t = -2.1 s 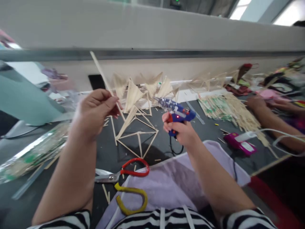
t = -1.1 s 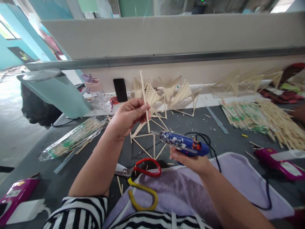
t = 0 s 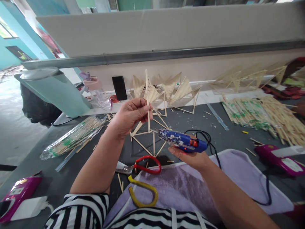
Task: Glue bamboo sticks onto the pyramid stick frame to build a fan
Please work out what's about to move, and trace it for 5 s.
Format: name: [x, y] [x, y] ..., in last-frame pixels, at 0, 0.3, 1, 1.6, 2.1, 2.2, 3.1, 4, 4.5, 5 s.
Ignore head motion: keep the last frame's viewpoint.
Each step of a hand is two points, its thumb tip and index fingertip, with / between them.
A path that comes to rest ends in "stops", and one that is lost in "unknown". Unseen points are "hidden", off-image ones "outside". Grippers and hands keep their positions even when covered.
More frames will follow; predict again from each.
blue hot glue gun: [183, 141] [182, 143] [208, 127] [208, 127] [207, 127] [207, 127] [205, 127] [182, 149] [190, 125] [189, 131]
thin bamboo stick: [148, 101] [148, 100] [158, 127] [160, 128] [160, 128] [160, 128] [159, 129] [149, 102] [141, 103] [137, 120]
left hand: [152, 107]/[151, 111] [152, 108]/[150, 110] [162, 131]/[158, 135] [163, 134]/[158, 137] [163, 133]/[159, 137] [163, 134]/[159, 137] [162, 134]/[159, 138] [153, 107]/[152, 109] [142, 112]/[143, 115] [139, 125]/[139, 126]
right hand: [168, 149]/[173, 148] [168, 152]/[173, 150] [190, 131]/[190, 136] [188, 129]/[191, 135] [188, 129]/[189, 134] [187, 129]/[189, 134] [186, 128]/[191, 135] [172, 154]/[175, 154] [186, 129]/[193, 127] [191, 137]/[195, 130]

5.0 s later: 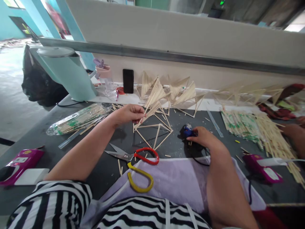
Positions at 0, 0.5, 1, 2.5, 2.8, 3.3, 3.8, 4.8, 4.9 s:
blue hot glue gun: [188, 132] [198, 138] stops
thin bamboo stick: [145, 112] [152, 112] [154, 112] [155, 112] [152, 115] [153, 114] stops
pyramid stick frame with partial fan: [154, 125] [154, 125] [155, 127] [158, 127] [157, 127] [158, 127] [158, 126] [161, 125] [163, 125]
left hand: [147, 116]/[146, 118] [145, 118]/[145, 121] [146, 120]/[144, 121] [147, 120]/[146, 122] [142, 120]/[143, 121] [140, 123]/[140, 125] [140, 124]/[140, 125] [135, 123]/[138, 123] [136, 123]/[139, 123]
right hand: [188, 138]/[192, 132] [169, 107]/[167, 107] [163, 107]/[163, 109] [161, 107]/[164, 109] [162, 108]/[164, 109] [162, 108]/[164, 109] [161, 107]/[165, 109] [164, 108]/[167, 108] [165, 107]/[168, 108]

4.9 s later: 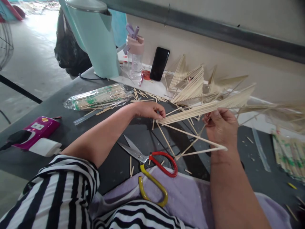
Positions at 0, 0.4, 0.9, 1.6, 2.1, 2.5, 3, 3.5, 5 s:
left hand: [160, 119]/[163, 120] [164, 118]/[166, 118] [176, 120]/[173, 121] [176, 120]/[173, 122] [173, 121]/[172, 122] [173, 121]/[171, 120] [173, 121]/[170, 120] [173, 121]/[170, 120] [170, 121]/[167, 120]
right hand: [212, 111]/[214, 112] [210, 109]/[212, 112] [210, 107]/[209, 111] [208, 109]/[207, 108] [207, 109]/[208, 109] [207, 109]/[209, 109] [207, 109]/[208, 110] stops

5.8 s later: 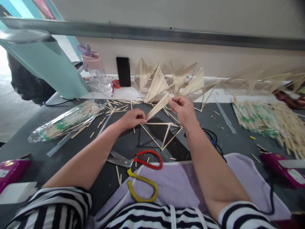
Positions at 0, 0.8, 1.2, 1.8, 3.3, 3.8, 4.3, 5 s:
blue hot glue gun: [211, 140] [211, 140] [211, 140] [211, 140] [211, 140] [211, 140] [211, 140] [209, 130]
left hand: [145, 121]/[144, 121] [146, 121]/[143, 121] [145, 120]/[143, 121] [146, 120]/[143, 121] [145, 121]/[143, 121] [145, 118]/[143, 119] [140, 116]/[139, 116] [130, 120]/[134, 121]
right hand: [168, 102]/[170, 102] [168, 100]/[169, 103] [168, 101]/[169, 102] [168, 100]/[169, 102] [166, 102]/[171, 103] [209, 80]/[202, 75] [211, 125]/[206, 117] [211, 137]/[213, 129]

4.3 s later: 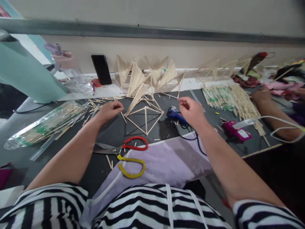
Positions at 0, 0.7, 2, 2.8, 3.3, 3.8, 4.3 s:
blue hot glue gun: [176, 116] [183, 112] [176, 112] stops
thin bamboo stick: hidden hidden hidden [153, 76] [146, 74] [179, 86] [170, 77]
left hand: [123, 110]/[123, 110] [115, 115]/[119, 116] unknown
right hand: [182, 107]/[178, 101] [186, 118]/[187, 111] [183, 117]/[182, 109] [161, 100]/[158, 105] [175, 81]/[176, 87] [217, 51]/[201, 71] [172, 71]/[171, 77]

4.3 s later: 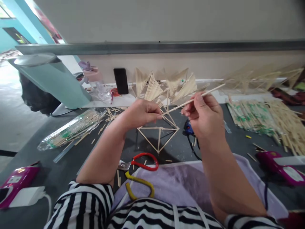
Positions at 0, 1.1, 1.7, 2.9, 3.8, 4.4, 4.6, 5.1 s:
thin bamboo stick: [193, 100] [168, 110] [155, 112] [155, 113] [199, 107] [178, 125] [137, 102] [169, 112]
left hand: [161, 117]/[161, 119] [140, 129]/[138, 129] [140, 128]/[138, 129] [140, 128]/[139, 129] [135, 122]/[134, 125] [167, 141]/[163, 146] [144, 120]/[145, 122] [147, 125]/[147, 124]
right hand: [196, 94]/[193, 99] [163, 112]/[163, 113] [164, 107]/[163, 104] [162, 106]/[162, 106] [209, 82]/[187, 89] [202, 108]/[176, 108] [209, 95]/[198, 87] [179, 103]/[177, 108]

